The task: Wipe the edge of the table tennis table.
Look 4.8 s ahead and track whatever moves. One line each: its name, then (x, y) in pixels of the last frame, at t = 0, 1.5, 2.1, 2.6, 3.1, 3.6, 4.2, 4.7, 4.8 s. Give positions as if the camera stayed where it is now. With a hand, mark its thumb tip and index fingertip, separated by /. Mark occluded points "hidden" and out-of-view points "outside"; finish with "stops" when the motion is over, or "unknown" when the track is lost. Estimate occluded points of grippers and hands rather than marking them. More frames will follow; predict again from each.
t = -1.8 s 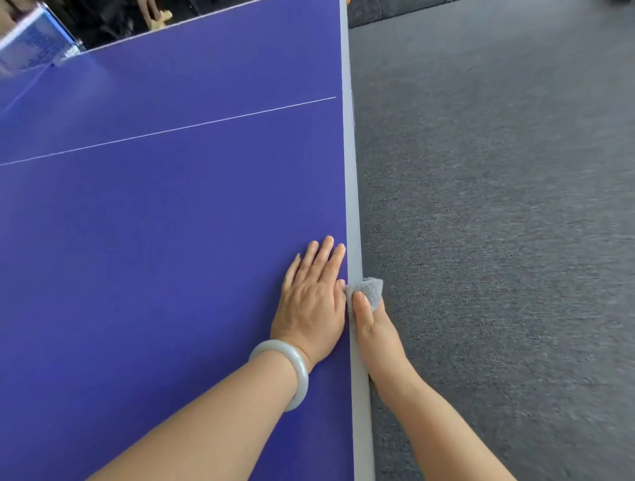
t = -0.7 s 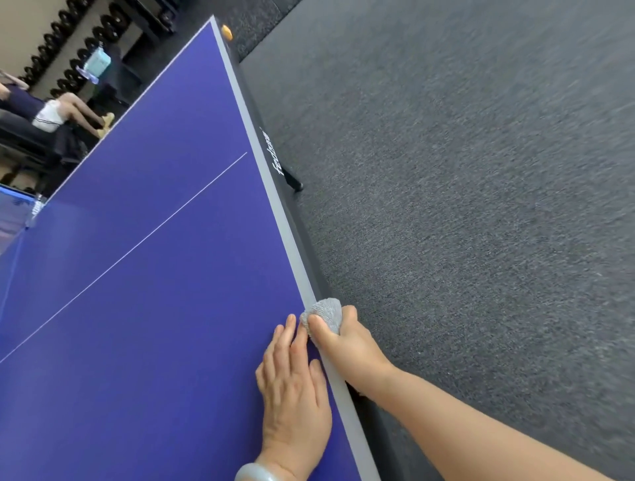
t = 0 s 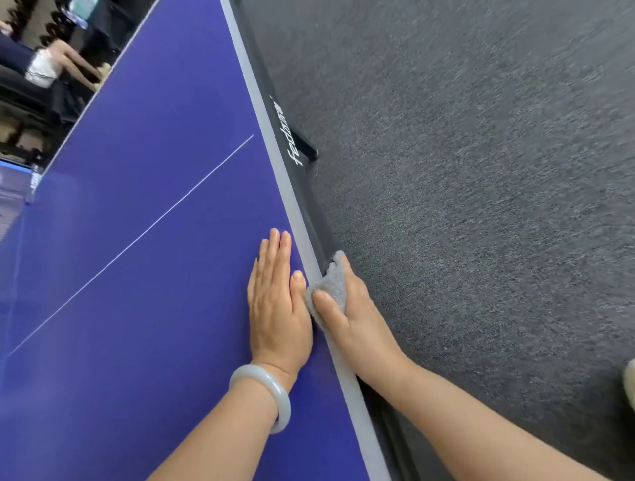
small gray cleaning cloth: (329, 287) (344, 336) (288, 166) (276, 136) (341, 326) (315, 241) outside outside outside
left hand: (292, 272)/(285, 233) (292, 269)/(285, 232) (292, 270)/(285, 233) (295, 271)/(284, 233) (288, 271)/(284, 234) (320, 380)/(301, 333) outside/(318, 426) stops
right hand: (316, 290)/(340, 248) (329, 344)/(350, 283) (274, 167)/(292, 153) (261, 134)/(287, 127) (320, 334)/(344, 287) (299, 248)/(327, 236) outside outside outside

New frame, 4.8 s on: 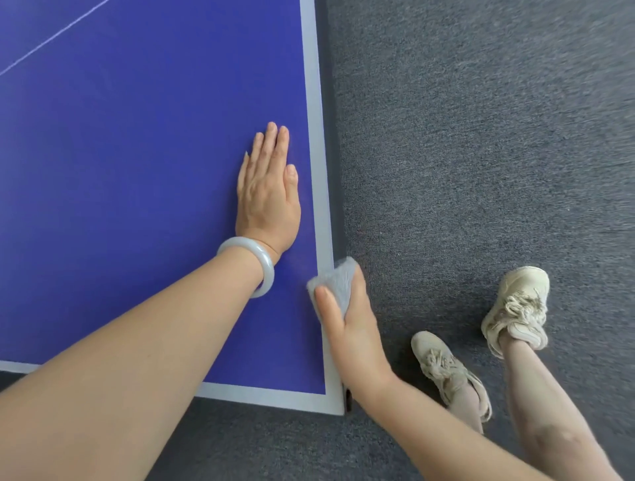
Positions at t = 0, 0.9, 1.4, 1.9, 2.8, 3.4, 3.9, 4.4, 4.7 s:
small gray cleaning cloth: (334, 285) (324, 232) (328, 181) (324, 137) outside outside outside outside outside
left hand: (284, 165)/(278, 128) (284, 166)/(278, 128) (284, 166)/(277, 128) (288, 166)/(284, 130) outside (286, 12)/outside outside outside outside
right hand: (318, 289)/(348, 254) (299, 246)/(348, 202) (309, 185)/(334, 170) (304, 129)/(333, 131) outside outside outside outside outside

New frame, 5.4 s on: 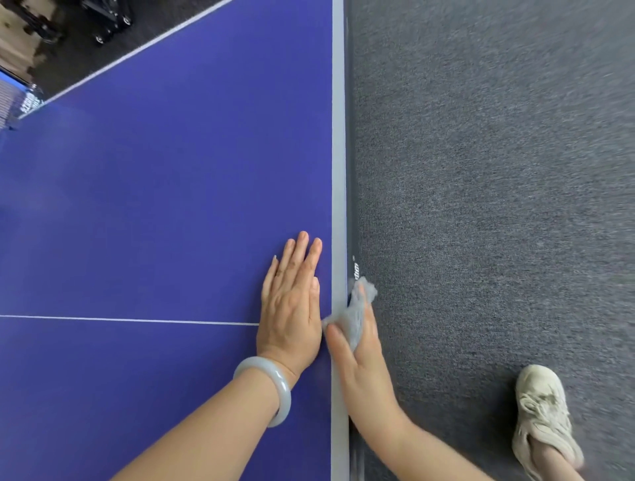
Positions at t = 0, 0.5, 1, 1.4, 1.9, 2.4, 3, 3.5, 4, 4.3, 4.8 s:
small gray cleaning cloth: (351, 316) (353, 304) (349, 250) (349, 266) (350, 170) (348, 140) (345, 106) (344, 112) (349, 38) (342, 58) (342, 57)
left hand: (308, 277)/(314, 240) (309, 277)/(314, 240) (311, 278)/(315, 241) (314, 184)/(311, 156) (310, 168)/(313, 145) (313, 173)/(313, 148) (316, 176)/(314, 151) (308, 68)/(301, 44) (309, 44)/(309, 30) stops
right hand: (328, 324)/(359, 281) (331, 311)/(357, 270) (328, 252)/(350, 223) (329, 271)/(363, 235) (336, 164)/(354, 157) (329, 134)/(352, 136) (327, 100)/(350, 102) (329, 108)/(348, 109) (336, 30)/(351, 33) (323, 60)/(349, 37) (322, 54)/(349, 43)

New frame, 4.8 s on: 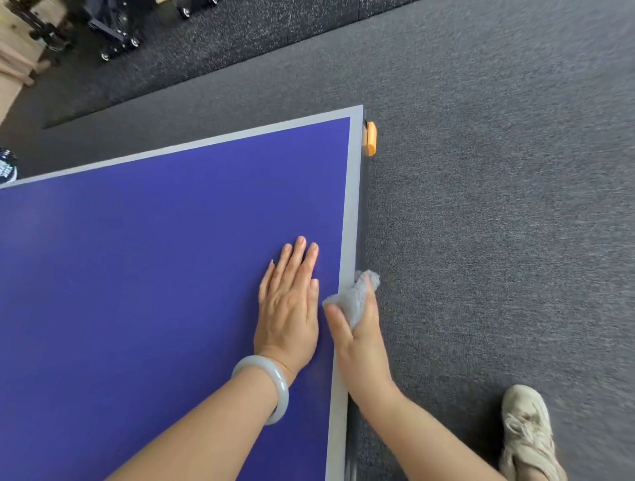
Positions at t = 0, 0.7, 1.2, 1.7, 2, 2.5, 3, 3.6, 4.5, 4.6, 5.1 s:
small gray cleaning cloth: (351, 300) (357, 220) (356, 186) (358, 125) (357, 173) (356, 179) (356, 216) (357, 245) (355, 364) (355, 318) (351, 427)
left hand: (308, 279)/(311, 245) (317, 280)/(312, 245) (326, 213)/(324, 188) (327, 196)/(322, 168) (328, 193)/(322, 167) (327, 194)/(321, 170) (325, 193)/(321, 168) (319, 195)/(323, 167) (293, 384)/(296, 337) (292, 384)/(296, 337) (286, 385)/(292, 339)
right hand: (325, 303)/(362, 267) (333, 222)/(357, 210) (339, 183)/(366, 172) (342, 124)/(374, 111) (338, 172)/(368, 154) (338, 172)/(369, 169) (334, 210)/(347, 219) (334, 244)/(345, 251) (333, 365)/(339, 353) (332, 314)/(344, 315) (328, 423)/(337, 417)

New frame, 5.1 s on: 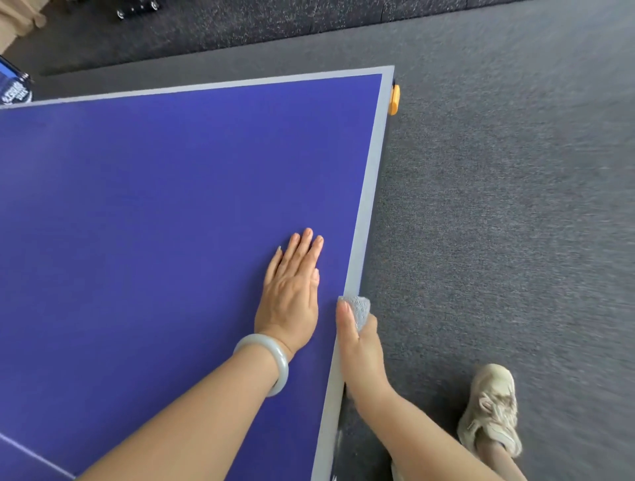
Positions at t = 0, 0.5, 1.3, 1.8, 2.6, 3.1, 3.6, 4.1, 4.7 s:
small gray cleaning cloth: (357, 310) (351, 356) (350, 379) (354, 348) outside outside (343, 401) (378, 398) (464, 327)
left hand: (308, 269)/(316, 236) (308, 268)/(315, 236) (282, 426)/(285, 374) (282, 430)/(286, 374) (280, 418)/(284, 374) (281, 417)/(283, 372) (283, 421)/(284, 375) (283, 429)/(284, 373) (312, 382)/(307, 372)
right hand: (340, 301)/(344, 306) (334, 356)/(335, 352) (333, 381)/(337, 376) (339, 350)/(346, 349) outside outside (325, 402)/(337, 394) (359, 395)/(368, 397) (447, 347)/(469, 319)

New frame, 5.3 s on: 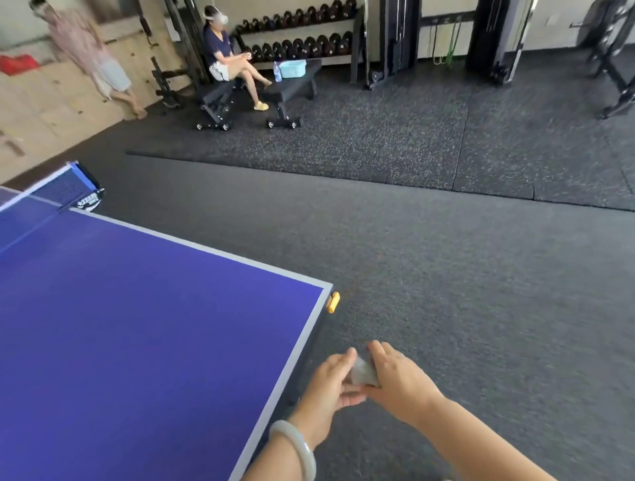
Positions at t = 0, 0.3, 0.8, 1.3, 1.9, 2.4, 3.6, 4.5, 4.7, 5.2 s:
small gray cleaning cloth: (363, 371) (367, 300) (313, 252) (299, 266) (299, 271) (300, 272) (317, 277) (292, 270) (276, 269) (265, 271)
left hand: (355, 353)/(365, 362) (362, 296)/(360, 284) (307, 249)/(306, 237) (279, 275)/(267, 271) (282, 286)/(265, 269) (285, 276)/(266, 267) (277, 287)/(264, 269) (279, 279)/(266, 269) (278, 271)/(266, 270) (278, 278)/(263, 271)
right hand: (355, 384)/(365, 356) (360, 316)/(356, 284) (325, 260)/(306, 243) (304, 271)/(287, 260) (289, 260)/(282, 267) (296, 266)/(285, 262) (322, 279)/(304, 274) (289, 267)/(277, 263) (273, 264)/(264, 266) (253, 264)/(250, 273)

